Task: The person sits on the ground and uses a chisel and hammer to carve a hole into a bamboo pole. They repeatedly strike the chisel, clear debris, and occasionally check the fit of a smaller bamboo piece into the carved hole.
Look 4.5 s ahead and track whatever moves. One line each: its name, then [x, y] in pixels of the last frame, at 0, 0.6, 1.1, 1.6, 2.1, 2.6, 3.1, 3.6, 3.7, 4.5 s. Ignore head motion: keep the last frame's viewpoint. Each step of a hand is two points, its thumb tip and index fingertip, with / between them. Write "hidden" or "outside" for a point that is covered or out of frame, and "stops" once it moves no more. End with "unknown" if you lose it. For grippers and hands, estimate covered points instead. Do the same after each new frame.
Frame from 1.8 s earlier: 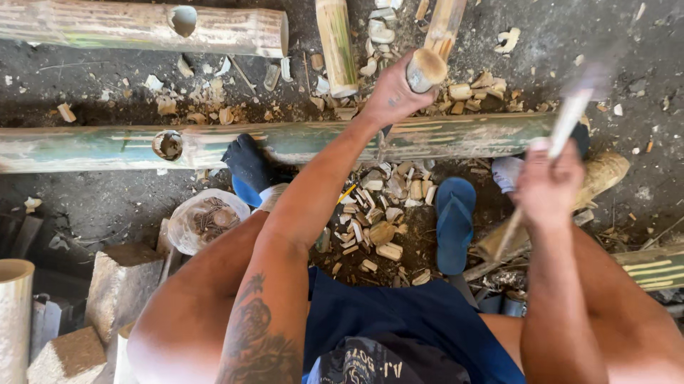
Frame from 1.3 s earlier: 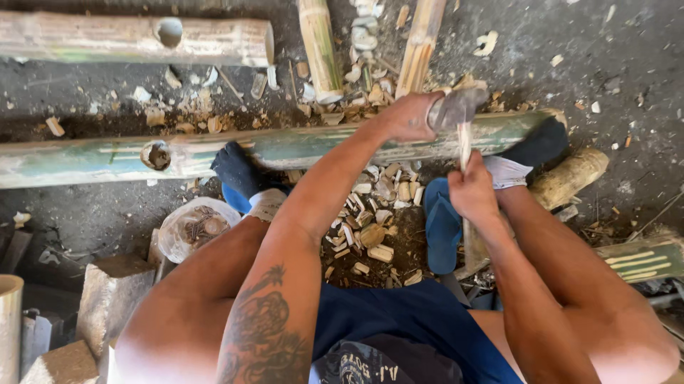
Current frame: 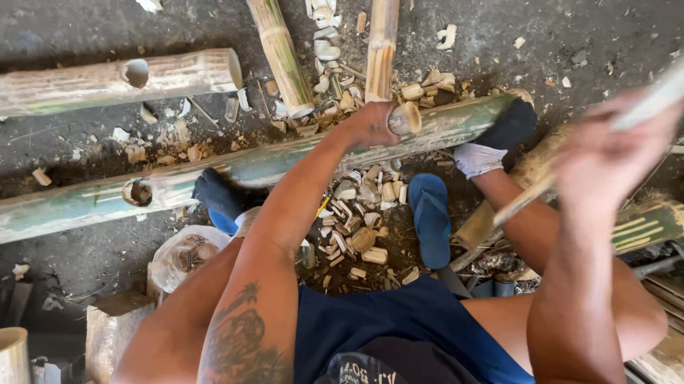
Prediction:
wooden-handled chisel: [395, 122] [358, 163] [282, 113] [283, 118] [295, 123] [288, 135] [287, 126] [286, 118] [289, 128] [353, 79]
claw hammer with wooden handle: [609, 133] [427, 166] [413, 177] [412, 171] [393, 148] [288, 142] [269, 141] [219, 78] [284, 132] [433, 163]
left hand: [396, 139]/[400, 115] [374, 181]/[384, 149] [278, 98]/[268, 88] [284, 102]/[269, 95] [313, 114]/[297, 101] [305, 120]/[292, 113] [304, 116]/[296, 109] [304, 111]/[299, 106] [305, 114]/[300, 108] [375, 84]/[356, 59]
right hand: [580, 118]/[572, 116] [419, 176]/[419, 170] [405, 185]/[405, 181] [402, 182]/[404, 177] [383, 156]/[386, 154] [303, 150]/[295, 129] [273, 139]/[266, 112] [263, 124]/[254, 94] [312, 145]/[300, 119] [424, 176]/[426, 169]

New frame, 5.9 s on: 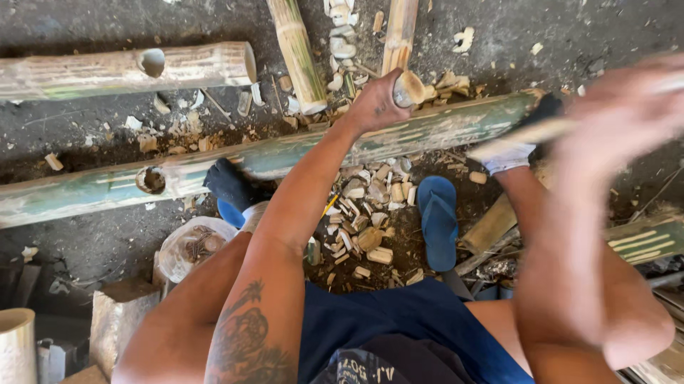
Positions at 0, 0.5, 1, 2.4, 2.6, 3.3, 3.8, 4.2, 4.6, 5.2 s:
wooden-handled chisel: [400, 95] [394, 97] [388, 94] [352, 66] [298, 76] [288, 129] [303, 120] [293, 128] stops
claw hammer with wooden handle: [598, 112] [589, 134] [599, 117] [432, 163] [429, 160] [426, 157] [416, 143] [289, 117] [204, 87] [246, 84]
left hand: [410, 114]/[409, 82] [404, 113]/[396, 74] [399, 113]/[392, 70] [375, 63]/[366, 46] [282, 55]/[263, 38] [285, 115]/[271, 110] [315, 109]/[304, 102] [305, 116]/[288, 109] [310, 117]/[298, 111] [312, 117]/[300, 111]
right hand: [546, 96]/[557, 81] [590, 75]/[610, 53] [574, 77]/[578, 71] [419, 171]/[423, 166] [418, 168]/[421, 162] [416, 166]/[419, 160] [405, 145]/[406, 145] [328, 139]/[323, 117] [264, 122]/[251, 97] [257, 110]/[248, 100]

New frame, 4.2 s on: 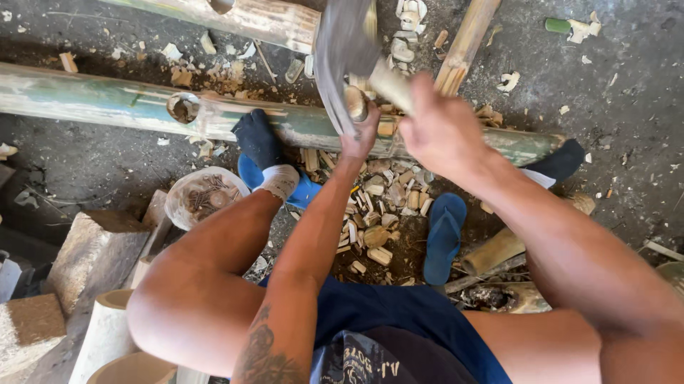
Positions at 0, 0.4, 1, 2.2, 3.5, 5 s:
wooden-handled chisel: [358, 108] [352, 108] [348, 108] [346, 104] [360, 127] [470, 127]
claw hammer with wooden handle: [393, 87] [373, 24] [401, 37] [448, 150] [435, 168] [596, 194]
left hand: [374, 101]/[361, 89] [372, 104]/[362, 95] [369, 106]/[360, 97] [360, 99]/[354, 94] [369, 115]/[363, 110] [470, 149]/[490, 122]
right hand: [422, 119]/[423, 98] [415, 74]/[412, 47] [397, 64]/[393, 53] [443, 160]/[447, 153] [428, 176]/[433, 169] [541, 180]/[544, 174]

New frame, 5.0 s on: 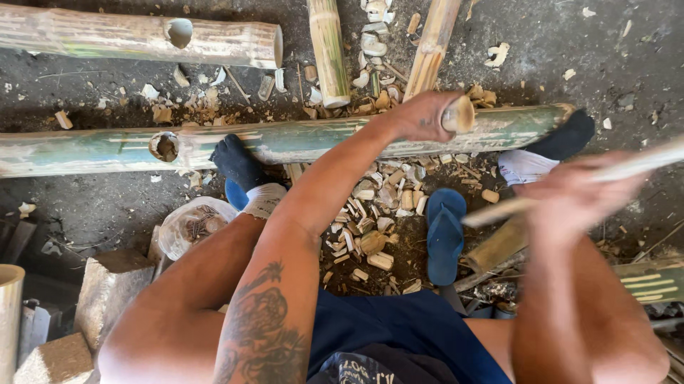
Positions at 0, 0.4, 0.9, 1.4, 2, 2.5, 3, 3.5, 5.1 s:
wooden-handled chisel: [447, 117] [443, 127] [442, 124] [440, 119] [392, 91] [415, 81] [422, 107] [439, 107] [430, 108]
claw hammer with wooden handle: [593, 179] [652, 211] [663, 204] [649, 187] [477, 189] [494, 182] [629, 184] [538, 161] [651, 150]
left hand: [451, 142]/[469, 109] [443, 151]/[456, 110] [438, 148]/[452, 107] [434, 145]/[451, 109] [412, 98]/[407, 69] [435, 87]/[429, 56] [435, 121]/[436, 84] [444, 129]/[454, 93] [432, 133]/[443, 90]
right hand: [529, 169]/[531, 162] [622, 187]/[621, 185] [642, 183]/[631, 184] [629, 171]/[627, 168] [465, 197]/[470, 191] [478, 198]/[482, 193] [604, 180]/[621, 174] [531, 162]/[540, 154] [619, 141]/[620, 132]

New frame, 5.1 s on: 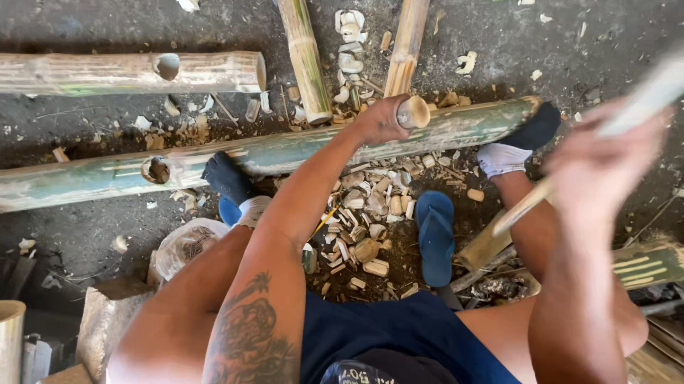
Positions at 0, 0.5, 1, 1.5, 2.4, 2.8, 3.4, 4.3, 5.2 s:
wooden-handled chisel: [404, 115] [370, 129] [413, 99] [407, 106] [410, 133] [409, 139] [409, 139] [352, 120] [384, 117]
claw hammer with wooden handle: [604, 133] [447, 173] [455, 188] [466, 187] [558, 170] [525, 169] [576, 176] [426, 194] [470, 184]
left hand: [409, 139]/[415, 97] [375, 151]/[370, 116] [427, 116]/[420, 69] [415, 124]/[410, 77] [412, 161]/[425, 112] [410, 164]/[425, 112] [408, 164]/[422, 114] [372, 138]/[368, 116] [389, 122]/[388, 89]
right hand: [575, 129]/[575, 120] [440, 190]/[444, 183] [445, 202]/[448, 198] [454, 199]/[457, 193] [530, 181]/[537, 167] [521, 180]/[525, 173] [526, 172]/[549, 165] [423, 209]/[427, 202] [457, 192]/[461, 188]

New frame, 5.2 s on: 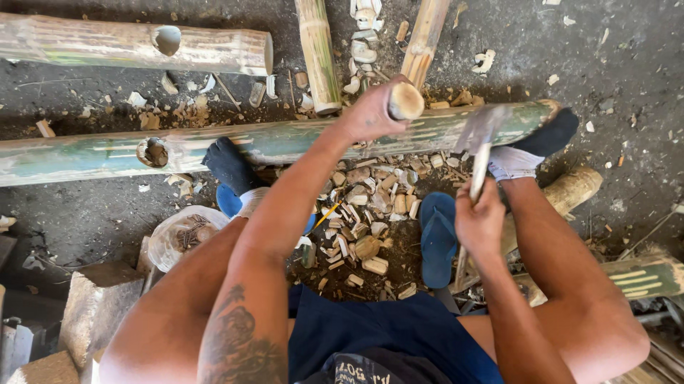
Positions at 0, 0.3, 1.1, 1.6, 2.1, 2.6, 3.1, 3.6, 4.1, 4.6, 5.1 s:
wooden-handled chisel: [395, 107] [381, 88] [406, 99] [388, 114] [341, 60] [326, 107] [354, 68] [360, 80] [358, 74] [359, 78] [367, 92]
claw hammer with wooden handle: [477, 181] [568, 163] [441, 151] [425, 151] [451, 164] [444, 161] [444, 160] [507, 62] [502, 21] [474, 34] [439, 94]
left hand: [400, 112]/[403, 78] [400, 101]/[397, 61] [418, 133]/[417, 83] [398, 135]/[408, 98] [360, 59]/[339, 34] [361, 119]/[376, 104] [380, 56]/[374, 45] [377, 80]/[377, 61] [374, 82]/[374, 67] [378, 89]/[376, 76] [381, 102]/[379, 86]
right hand: [463, 189]/[467, 185] [533, 174]/[544, 169] [445, 159]/[458, 146] [434, 164]/[447, 149] [443, 168]/[445, 162] [434, 170]/[436, 166] [434, 170]/[436, 165] [490, 80]/[493, 62] [470, 19]/[463, 4] [462, 63]/[462, 48] [430, 121]/[434, 107]

